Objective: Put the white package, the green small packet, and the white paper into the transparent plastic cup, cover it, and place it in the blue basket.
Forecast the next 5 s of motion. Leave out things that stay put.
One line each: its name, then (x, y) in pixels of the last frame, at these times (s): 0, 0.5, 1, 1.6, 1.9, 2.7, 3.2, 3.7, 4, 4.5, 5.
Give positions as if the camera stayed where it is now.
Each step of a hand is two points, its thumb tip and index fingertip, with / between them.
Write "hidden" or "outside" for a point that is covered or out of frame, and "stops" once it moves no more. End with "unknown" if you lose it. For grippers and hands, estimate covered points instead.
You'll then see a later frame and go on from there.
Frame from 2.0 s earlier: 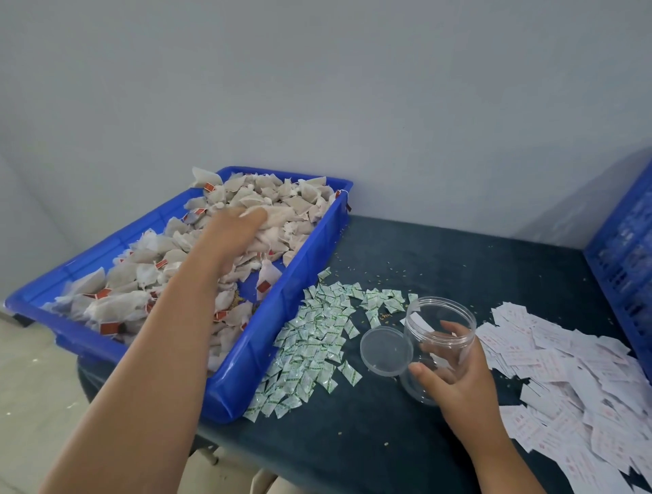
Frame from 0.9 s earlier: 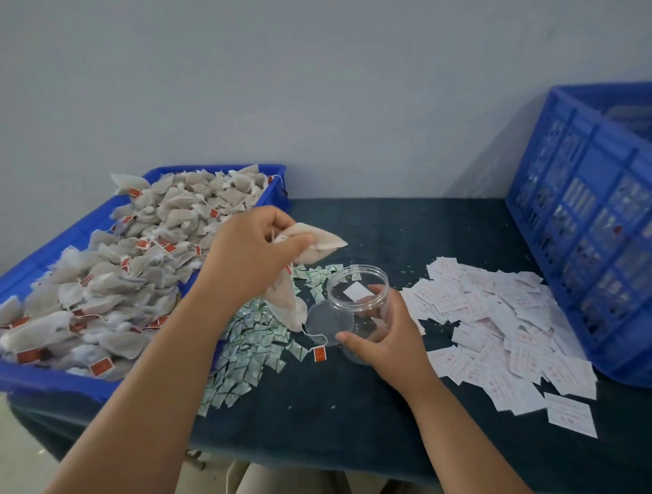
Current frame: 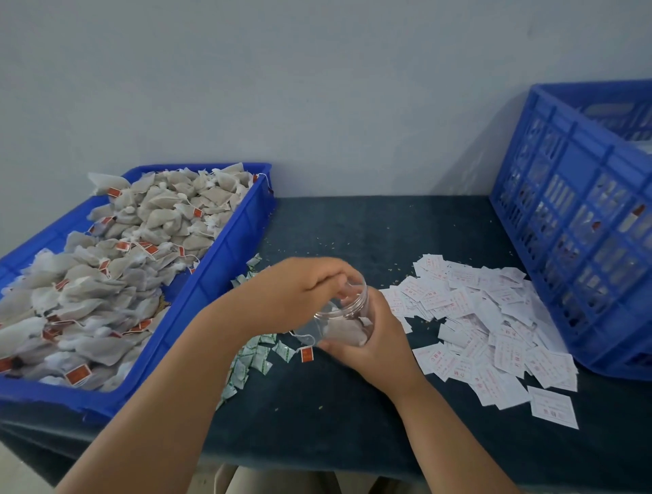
white tea bag with red tag: (278, 312) (282, 307) (317, 252) (349, 306) (350, 305) (353, 302) (353, 300) hidden hidden hidden hidden
bunch of white tea bags: hidden hidden hidden hidden hidden (211, 219) (281, 263) (320, 268) (332, 279) (348, 304) (342, 300)
left hand: (345, 278)/(362, 288) (288, 298)/(276, 315) (314, 237)/(309, 226) (200, 252)/(214, 246) (178, 310)/(193, 306) (207, 221)/(197, 211) (280, 264)/(285, 247) (339, 269)/(330, 259) (345, 275)/(325, 270) (342, 277)/(352, 284) (291, 313)/(284, 296)

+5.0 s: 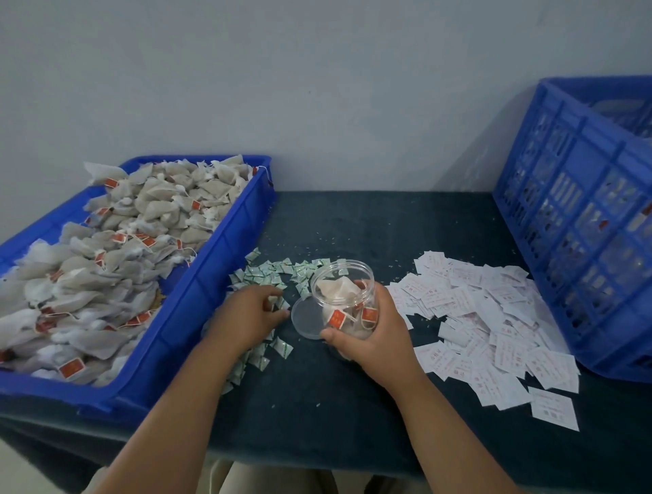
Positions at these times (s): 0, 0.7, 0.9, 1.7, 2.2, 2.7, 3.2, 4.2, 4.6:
transparent plastic cup: (344, 304) (347, 304) (347, 306) (378, 290) (376, 293) (362, 299) (355, 307) (361, 304) (353, 311)
round clear plastic lid: (311, 318) (311, 318) (311, 318) (311, 318) (311, 318) (311, 318) (311, 318) (294, 288) (343, 289)
bunch of white tea bags: (341, 296) (344, 302) (347, 306) (377, 285) (375, 287) (360, 295) (357, 309) (359, 304) hidden
small green packet: (277, 303) (336, 273) (344, 298) (365, 283) (360, 284) (346, 290) (345, 290) (343, 288) hidden
white paper slip: hidden hidden hidden hidden hidden (345, 250) (353, 302) (361, 294) hidden
left hand: (289, 308)/(283, 291) (332, 260)/(333, 261) (339, 287)/(331, 266) (372, 296)/(368, 297) (368, 292)/(375, 292) (342, 236)/(338, 244) (357, 310)/(352, 270) (306, 275)/(302, 279) (389, 324)/(370, 261)
right hand: (321, 333)/(348, 287) (319, 330)/(349, 278) (320, 332)/(351, 277) (342, 322)/(392, 262) (342, 322)/(386, 266) (333, 332)/(368, 278) (324, 335)/(363, 273) (334, 333)/(365, 279) (319, 337)/(344, 285)

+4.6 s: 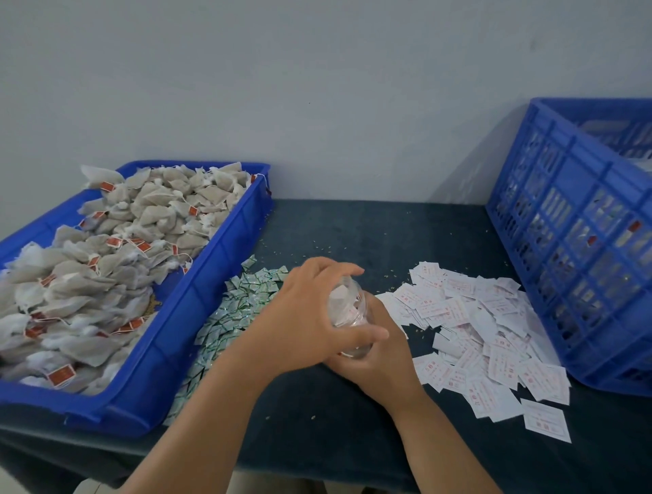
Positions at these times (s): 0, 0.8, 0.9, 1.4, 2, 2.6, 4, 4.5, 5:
transparent plastic cup: (349, 321) (340, 354) (338, 342) (345, 352) (351, 342) (346, 334) (360, 343) outside outside
round clear plastic lid: (341, 298) (343, 321) (342, 306) (352, 317) (354, 310) (345, 308) (361, 309) outside outside
left hand: (386, 335)/(368, 271) (370, 320)/(376, 311) (369, 320)/(374, 279) (395, 330)/(383, 313) (375, 310)/(373, 299) (361, 300)/(361, 289) (397, 319)/(380, 277) (575, 192)/(577, 197) outside
right hand: (316, 346)/(341, 294) (324, 354)/(329, 315) (322, 353)/(332, 315) (324, 354)/(334, 311) (325, 357)/(338, 321) (317, 358)/(340, 307) (342, 378)/(353, 285) outside outside

